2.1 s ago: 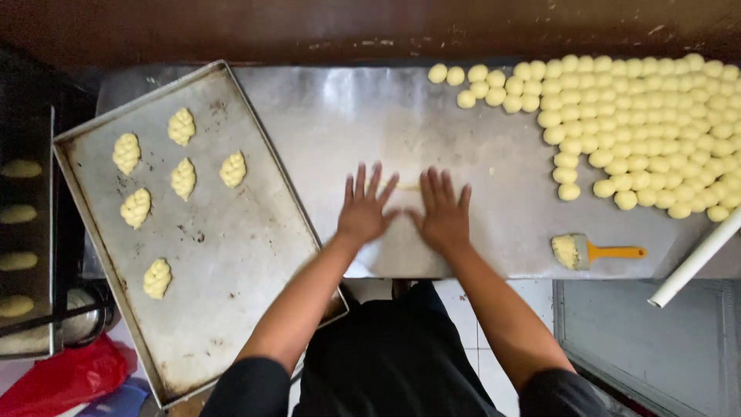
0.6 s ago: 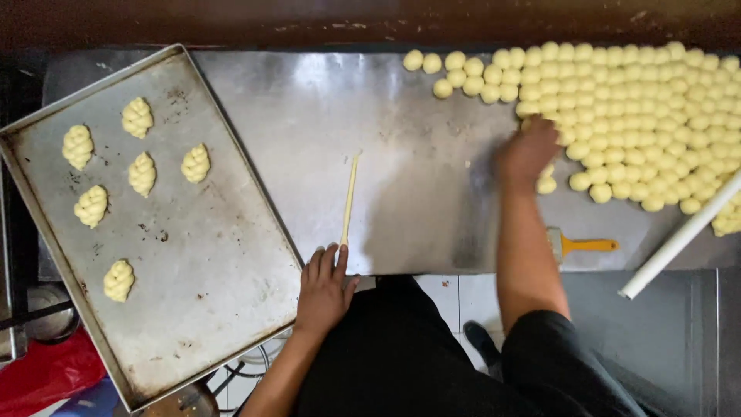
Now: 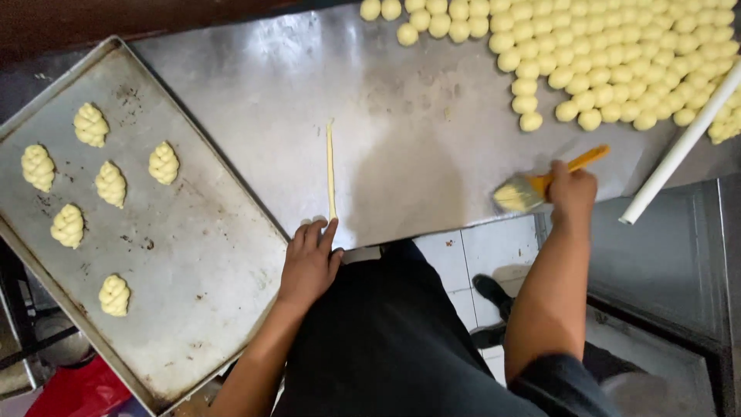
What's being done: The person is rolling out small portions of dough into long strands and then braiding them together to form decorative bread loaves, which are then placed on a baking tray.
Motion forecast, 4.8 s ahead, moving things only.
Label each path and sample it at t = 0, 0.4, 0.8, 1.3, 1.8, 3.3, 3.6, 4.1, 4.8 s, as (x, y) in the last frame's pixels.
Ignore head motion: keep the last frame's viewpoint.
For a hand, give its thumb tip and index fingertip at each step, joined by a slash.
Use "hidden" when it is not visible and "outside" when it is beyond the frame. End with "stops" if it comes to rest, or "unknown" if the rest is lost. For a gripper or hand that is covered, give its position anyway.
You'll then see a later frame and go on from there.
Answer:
pastry brush with orange handle: (542, 185) (467, 145) (398, 192) (550, 190) (560, 185) stops
yellow dough piece: (524, 104) (524, 104) (524, 104) (524, 104) (438, 148) (393, 202) (403, 201) (407, 179) (393, 166)
left hand: (341, 254)/(335, 221) (335, 258)/(332, 229) (332, 262)/(330, 242) (328, 262)/(327, 242) (331, 257)/(331, 237) (374, 208)/(379, 194) (401, 245)/(396, 219) (411, 209)/(387, 169) (374, 199)/(373, 191)
right hand: (555, 161)/(557, 175) (465, 138)/(463, 141) (403, 214)/(403, 189) (555, 143)/(576, 130) (439, 162)/(447, 140) (419, 202)/(402, 191) (419, 231)/(409, 219) (413, 207)/(426, 163) (414, 140)/(414, 132)

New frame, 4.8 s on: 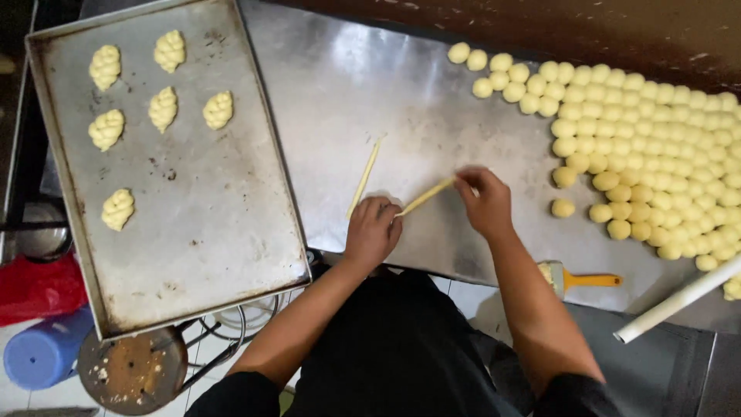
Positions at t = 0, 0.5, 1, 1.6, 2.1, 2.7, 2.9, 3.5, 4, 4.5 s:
yellow dough piece: (426, 196) (383, 182) stops
yellow dough piece: hidden hidden (566, 142) (563, 149) (462, 234) (452, 247) (459, 194) (456, 247) (471, 228) (482, 215)
left hand: (398, 218)/(400, 211) (394, 235)/(391, 218) (380, 257)/(389, 233) (370, 257)/(381, 240) (359, 250)/(367, 234) (355, 250)/(367, 236) (375, 255)/(386, 242) (439, 243)/(448, 237) (454, 262)/(457, 226) (447, 220)/(459, 189)
right hand: (456, 180)/(460, 173) (377, 140)/(390, 126) (572, 148)/(587, 132) (554, 155)/(575, 144) (450, 268)/(453, 252) (405, 273)/(442, 233) (453, 152)/(498, 125) (465, 255)/(467, 239) (456, 250)/(480, 223) (482, 238)/(509, 212)

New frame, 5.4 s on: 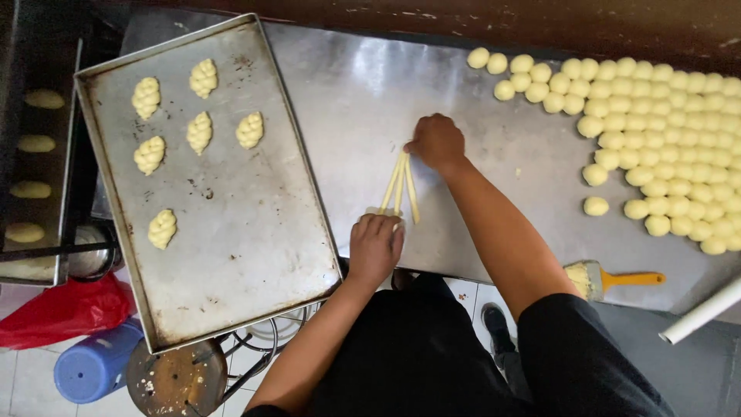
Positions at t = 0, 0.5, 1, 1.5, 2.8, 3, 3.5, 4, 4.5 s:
yellow dough strand: (390, 185) (390, 185) (397, 141) hidden hidden hidden hidden hidden hidden
yellow dough piece: (411, 190) (411, 190) (430, 142) hidden hidden hidden hidden hidden hidden
left hand: (400, 229)/(399, 222) (398, 240)/(396, 232) (395, 128)/(389, 127) (407, 139)/(408, 134) (425, 201)/(427, 194) (352, 175)/(346, 155) (359, 153)/(360, 156) (415, 181)/(409, 164) (439, 202)/(434, 173)
right hand: (408, 148)/(418, 144) (430, 208)/(433, 201) (449, 138)/(451, 132) (359, 198)/(353, 192) (439, 152)/(434, 146) (431, 163)/(427, 157) (361, 194)/(367, 173) (450, 173)/(459, 159) (451, 168)/(453, 161)

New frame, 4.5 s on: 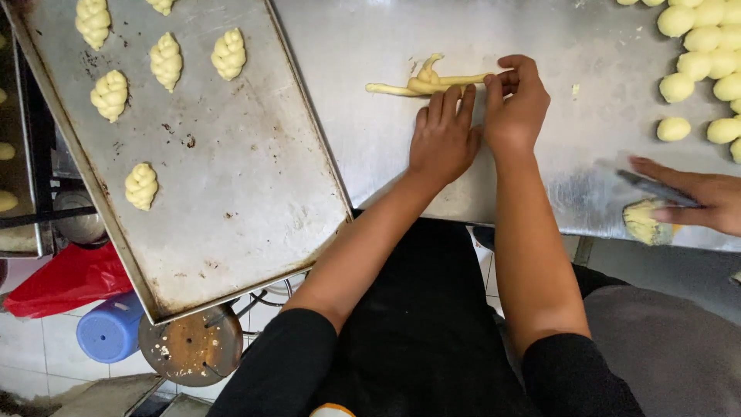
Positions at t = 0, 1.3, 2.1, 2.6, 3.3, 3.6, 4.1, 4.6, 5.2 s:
braided dough loaf: (428, 83) (427, 84) (426, 88) (426, 88) (425, 87) (423, 87) (402, 97) (189, 142) (193, 141)
left hand: (476, 127)/(470, 87) (412, 103)/(409, 102) (415, 138)/(421, 127) (420, 140)/(430, 125) (428, 126)/(420, 119) (430, 113)/(419, 117) (408, 110)/(383, 90) (182, 157)/(150, 133) (200, 173)/(186, 181)
right hand: (495, 77)/(499, 67) (443, 101)/(455, 103) (443, 137)/(432, 126) (446, 139)/(445, 136) (446, 146)/(437, 145) (434, 57)/(425, 52) (397, 76)/(391, 64) (187, 135)/(178, 116) (535, 73)/(536, 53)

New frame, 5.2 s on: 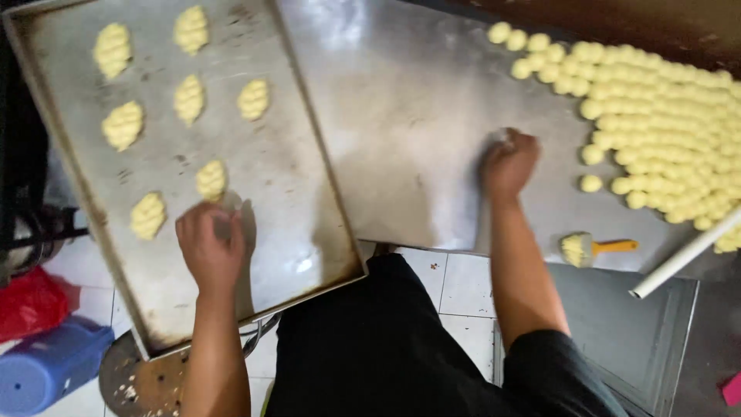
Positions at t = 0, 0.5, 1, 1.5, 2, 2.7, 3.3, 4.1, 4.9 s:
yellow dough piece: (591, 109) (578, 112) (432, 185) (419, 178) (424, 189) (447, 205) (452, 178) (443, 169) (421, 173)
left hand: (238, 214)/(226, 220) (363, 218)/(361, 202) (346, 231)/(347, 217) (332, 225)/(338, 213) (399, 211)/(405, 183) (437, 240)/(445, 199) (450, 211)/(449, 165) (414, 193)/(411, 188) (424, 240)/(418, 216)
right hand: (505, 144)/(506, 131) (571, 125)/(587, 102) (399, 188)/(409, 151) (390, 194)/(416, 153) (411, 233)/(427, 203) (435, 237)/(466, 197) (452, 201)/(490, 169) (480, 151)/(477, 147) (599, 160)/(614, 146)

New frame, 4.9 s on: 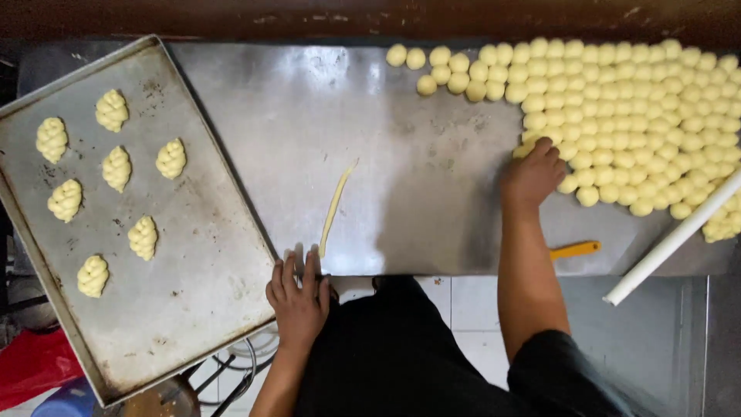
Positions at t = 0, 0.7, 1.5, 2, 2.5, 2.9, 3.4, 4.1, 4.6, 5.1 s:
yellow dough piece: (524, 151) (382, 220) (379, 182) (401, 231) (407, 227) (410, 235) (405, 230) (347, 213) stops
yellow dough piece: hidden (534, 141) (534, 141) (534, 141) (534, 141) (534, 141) (534, 141) (534, 141) (525, 146) (432, 188)
left hand: (326, 278)/(310, 255) (299, 286)/(295, 262) (322, 275)/(324, 258) (376, 236)/(381, 227) (407, 258)/(395, 217) (389, 264)/(388, 227) (363, 237)/(363, 234) (358, 275)/(356, 252) (348, 278)/(350, 254) (345, 286)/(348, 266)
right hand: (527, 166)/(539, 150) (347, 220)/(355, 186) (357, 179)/(393, 145) (426, 235)/(421, 220) (406, 240)/(422, 206) (414, 253)/(440, 219) (448, 212)/(445, 210) (359, 159)/(369, 148) (515, 163)/(523, 138) (390, 175)/(417, 136)

